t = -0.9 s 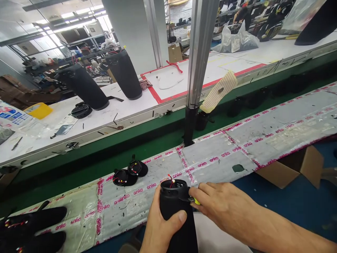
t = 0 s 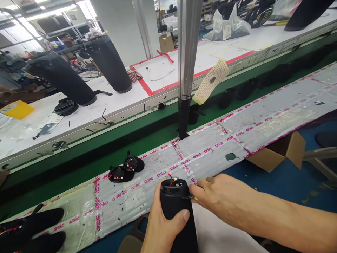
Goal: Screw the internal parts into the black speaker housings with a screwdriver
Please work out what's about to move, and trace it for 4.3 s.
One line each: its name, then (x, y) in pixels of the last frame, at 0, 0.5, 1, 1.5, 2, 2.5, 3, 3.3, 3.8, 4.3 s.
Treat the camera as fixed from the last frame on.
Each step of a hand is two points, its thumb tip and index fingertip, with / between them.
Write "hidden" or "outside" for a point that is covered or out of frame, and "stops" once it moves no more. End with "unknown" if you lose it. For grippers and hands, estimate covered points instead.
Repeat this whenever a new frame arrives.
yellow and black utility knife: (195, 198) (196, 199) (196, 196) (197, 197) (195, 201) (198, 189) (194, 195) (194, 196) (196, 203) (195, 195)
right hand: (203, 196)/(200, 198) (208, 200)/(201, 202) (194, 199)/(198, 198) (195, 197)/(199, 198) (210, 198)/(200, 200) (193, 194)/(194, 195) (193, 197)/(197, 197) (195, 199)/(199, 200) (210, 200)/(200, 202) (195, 194)/(194, 194)

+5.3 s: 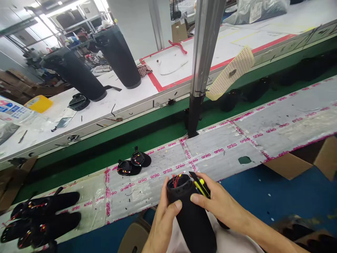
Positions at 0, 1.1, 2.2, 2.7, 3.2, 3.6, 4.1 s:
yellow and black utility knife: (203, 189) (205, 200) (203, 202) (210, 192) (203, 199) (200, 198) (200, 200)
left hand: (178, 198)/(169, 177) (185, 205)/(177, 178) (194, 206)/(180, 181) (182, 201)/(182, 180) (188, 201)/(177, 178) (189, 200)/(177, 179) (187, 200)/(170, 180)
right hand: (191, 194)/(190, 174) (199, 200)/(203, 194) (211, 199)/(209, 201) (202, 196)/(203, 194) (202, 198)/(207, 197) (211, 195)/(206, 197) (213, 201)/(207, 206)

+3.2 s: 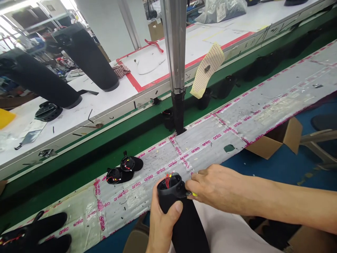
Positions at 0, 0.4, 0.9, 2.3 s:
left hand: (179, 200)/(168, 178) (179, 199)/(168, 179) (178, 199)/(161, 181) (166, 198)/(161, 180)
right hand: (193, 194)/(197, 192) (201, 188)/(196, 192) (204, 194)/(198, 200) (184, 199)/(185, 201)

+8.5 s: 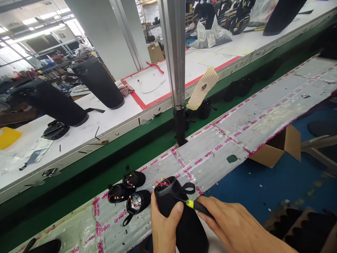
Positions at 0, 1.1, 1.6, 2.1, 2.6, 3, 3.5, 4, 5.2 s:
black cylindrical speaker housing: (182, 216) hidden (180, 228) (182, 231) (183, 232) (188, 235) (197, 231) (197, 235) (197, 238)
yellow and black utility knife: (197, 207) (197, 214) (196, 218) (196, 221) (196, 223) (205, 213) (215, 209) (215, 209) (210, 209)
right hand: (203, 214)/(195, 205) (204, 222)/(199, 220) (201, 222)/(199, 221) (202, 227)/(197, 225) (203, 228)/(197, 228) (212, 224)/(204, 210) (223, 208)/(218, 208) (235, 207)/(225, 210) (214, 210)/(218, 208)

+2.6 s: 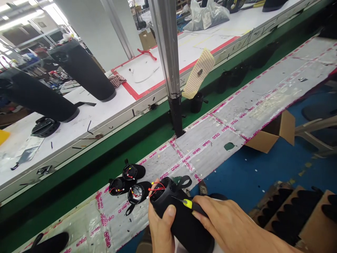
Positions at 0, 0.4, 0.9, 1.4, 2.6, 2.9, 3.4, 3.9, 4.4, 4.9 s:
black cylindrical speaker housing: (182, 216) (187, 218) (195, 214) (195, 217) (195, 221) (195, 221) (194, 219) (193, 219) (194, 222) (192, 222)
yellow and black utility knife: (194, 207) (203, 197) (212, 193) (212, 193) (207, 193) (208, 193) (207, 192) (208, 193) (209, 195) (204, 194)
left hand: (169, 203)/(157, 185) (177, 200)/(170, 181) (200, 198)/(187, 179) (198, 198)/(183, 180) (200, 198)/(185, 183) (200, 199)/(186, 185) (198, 196)/(184, 183) (197, 195)/(182, 181) (200, 199)/(185, 186) (189, 200)/(186, 183)
right hand: (201, 211)/(195, 211) (209, 207)/(201, 195) (220, 191)/(215, 192) (231, 190)/(222, 193) (211, 194)/(215, 192) (213, 193)/(215, 192) (222, 187)/(215, 190) (222, 187)/(215, 189) (216, 194)/(217, 195) (210, 198)/(210, 194)

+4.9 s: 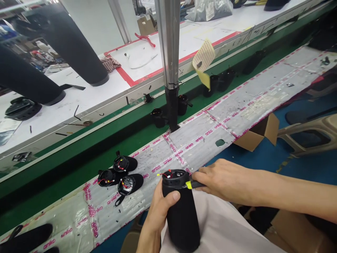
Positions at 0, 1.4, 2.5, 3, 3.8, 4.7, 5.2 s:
black cylindrical speaker housing: (181, 210) (182, 215) (177, 211) (176, 210) (175, 208) (175, 210) (176, 213)
left hand: (180, 190)/(178, 175) (186, 192)/(176, 180) (180, 192)/(172, 177) (181, 191)/(166, 176) (169, 192)/(171, 174) (176, 191)/(171, 174) (177, 192)/(166, 176)

